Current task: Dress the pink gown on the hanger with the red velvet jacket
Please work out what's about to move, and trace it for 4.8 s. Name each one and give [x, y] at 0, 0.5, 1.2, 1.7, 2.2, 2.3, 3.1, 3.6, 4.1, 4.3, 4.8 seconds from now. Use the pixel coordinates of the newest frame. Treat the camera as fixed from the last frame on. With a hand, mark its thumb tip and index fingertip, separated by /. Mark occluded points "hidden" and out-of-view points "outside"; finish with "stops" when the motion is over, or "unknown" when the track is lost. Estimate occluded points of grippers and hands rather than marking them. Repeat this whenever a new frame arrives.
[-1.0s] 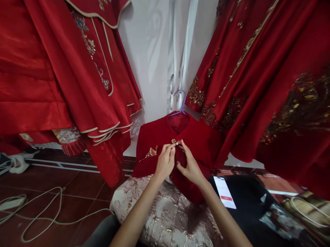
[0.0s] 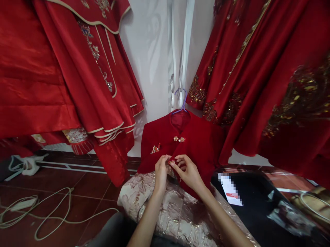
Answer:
left hand: [167, 156]/[171, 158] [160, 149]/[160, 145] [161, 148]/[161, 145] [163, 148]/[162, 146] [158, 150]/[160, 147] [151, 152]/[155, 148] [166, 167]/[167, 159] [165, 168]/[167, 161] [164, 169]/[163, 165] [165, 170]/[165, 167] [166, 169]/[165, 167]
right hand: [173, 164]/[176, 160] [180, 161]/[183, 159] [165, 145]/[166, 144] [165, 146]/[165, 145] [169, 150]/[167, 148] [177, 156]/[175, 152] [175, 174]/[175, 168] [177, 172]/[178, 167] [168, 169]/[168, 166] stops

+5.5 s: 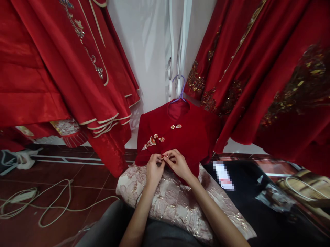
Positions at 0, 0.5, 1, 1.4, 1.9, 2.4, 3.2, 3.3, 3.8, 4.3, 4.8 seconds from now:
left hand: [162, 161]/[162, 158] [164, 158]/[163, 156] [164, 160]/[163, 156] [162, 159]/[163, 156] [163, 160]/[164, 158] [163, 157]/[161, 155] [164, 160]/[164, 159] [165, 160]/[164, 159] [162, 159]/[162, 158] [162, 160]/[162, 159] [160, 140]/[161, 137]
right hand: [165, 158]/[163, 156] [167, 157]/[164, 154] [167, 156]/[164, 154] [167, 157]/[163, 154] [168, 156]/[164, 154] [169, 158]/[167, 155] [167, 159]/[167, 155] [167, 159]/[166, 156] [167, 159]/[164, 158] [167, 160]/[164, 158] [171, 162]/[167, 158]

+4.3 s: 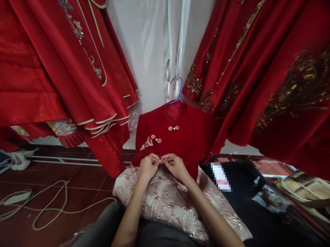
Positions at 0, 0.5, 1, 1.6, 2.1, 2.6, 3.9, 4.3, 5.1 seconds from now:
red velvet jacket: [174, 139] [176, 139] [177, 138] [176, 138] [178, 138] [176, 138] hidden [137, 169] [137, 169]
pink brocade gown: [170, 200] [170, 200] [170, 200] [170, 200] [170, 200] [170, 200] [175, 177] [177, 177] [175, 184]
left hand: [159, 161]/[159, 160] [158, 142]/[159, 138] [159, 139]/[157, 139] [176, 130]/[175, 128] [177, 129]/[178, 130] [177, 128]/[176, 130] unknown
right hand: [165, 161]/[161, 159] [168, 163]/[165, 159] [168, 163]/[164, 160] [171, 170]/[170, 168] [175, 171]/[173, 171] [174, 171]/[173, 170] [207, 127]/[208, 127] [213, 122]/[210, 120] [214, 146]/[214, 153]

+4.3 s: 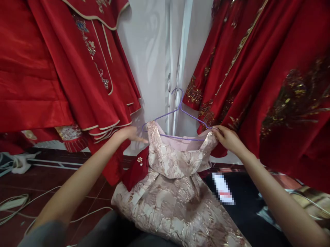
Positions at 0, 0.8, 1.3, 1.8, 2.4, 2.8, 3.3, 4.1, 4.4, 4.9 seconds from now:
red velvet jacket: [137, 169] [137, 169] [137, 169] [137, 169] [137, 169] [137, 169] [137, 169] [137, 169] [132, 168] [162, 124]
pink brocade gown: [176, 185] [174, 193] [178, 190] [179, 194] [178, 194] [176, 191] [173, 187] stops
left hand: [147, 138]/[141, 126] [141, 152]/[138, 153] [179, 149]/[179, 149] [179, 151]/[178, 154] [180, 150]/[180, 153] [162, 133]/[162, 134] [137, 131]/[137, 132] [142, 136]/[142, 138] [144, 150]/[142, 151] [157, 111]/[160, 109]
right hand: [212, 131]/[210, 129] [214, 155]/[214, 162] [211, 139]/[208, 140] [229, 147]/[229, 146] [213, 127]/[210, 126] [201, 126]/[198, 125] [203, 125]/[200, 124] [201, 126]/[198, 128] [203, 123]/[202, 131] [196, 124]/[194, 131]

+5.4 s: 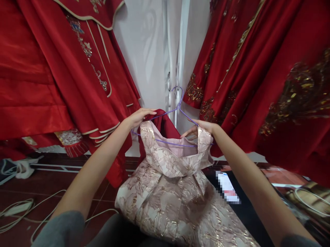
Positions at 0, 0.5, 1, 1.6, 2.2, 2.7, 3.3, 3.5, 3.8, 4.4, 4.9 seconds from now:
red velvet jacket: [165, 128] [173, 128] [177, 129] [166, 127] [166, 127] [174, 127] [178, 128] [178, 130] [178, 129] [176, 142] [177, 145]
left hand: [156, 115]/[158, 113] [157, 113]/[157, 116] [160, 117]/[161, 117] [155, 112]/[157, 111] [154, 113]/[157, 112] [145, 111]/[148, 109] [141, 121]/[141, 117] [144, 126]/[143, 121] [147, 125]/[144, 120] [171, 136]/[171, 137] [174, 142]/[172, 136]
right hand: [187, 121]/[182, 138] [190, 117]/[194, 122] [194, 117]/[204, 116] [192, 113]/[195, 118] [185, 128]/[188, 127] [209, 120]/[208, 114] [235, 128]/[226, 123] [240, 134]/[229, 127] [242, 127]/[235, 125] [176, 148]/[175, 147] [180, 147]/[182, 139]

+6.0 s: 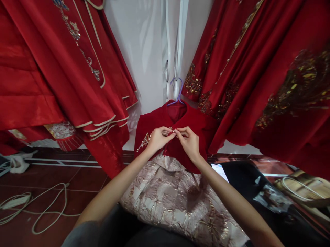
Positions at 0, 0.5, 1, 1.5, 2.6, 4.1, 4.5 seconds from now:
left hand: [174, 135]/[172, 133] [174, 135]/[175, 133] [174, 135]/[176, 132] [171, 138]/[171, 134] [167, 155]/[166, 150] [155, 140]/[155, 137] [154, 140]/[155, 137]
right hand: [177, 132]/[178, 131] [176, 133]/[178, 130] [176, 136]/[178, 127] [170, 154]/[177, 140] [168, 155]/[169, 150] [159, 139]/[156, 137] [160, 138]/[158, 137]

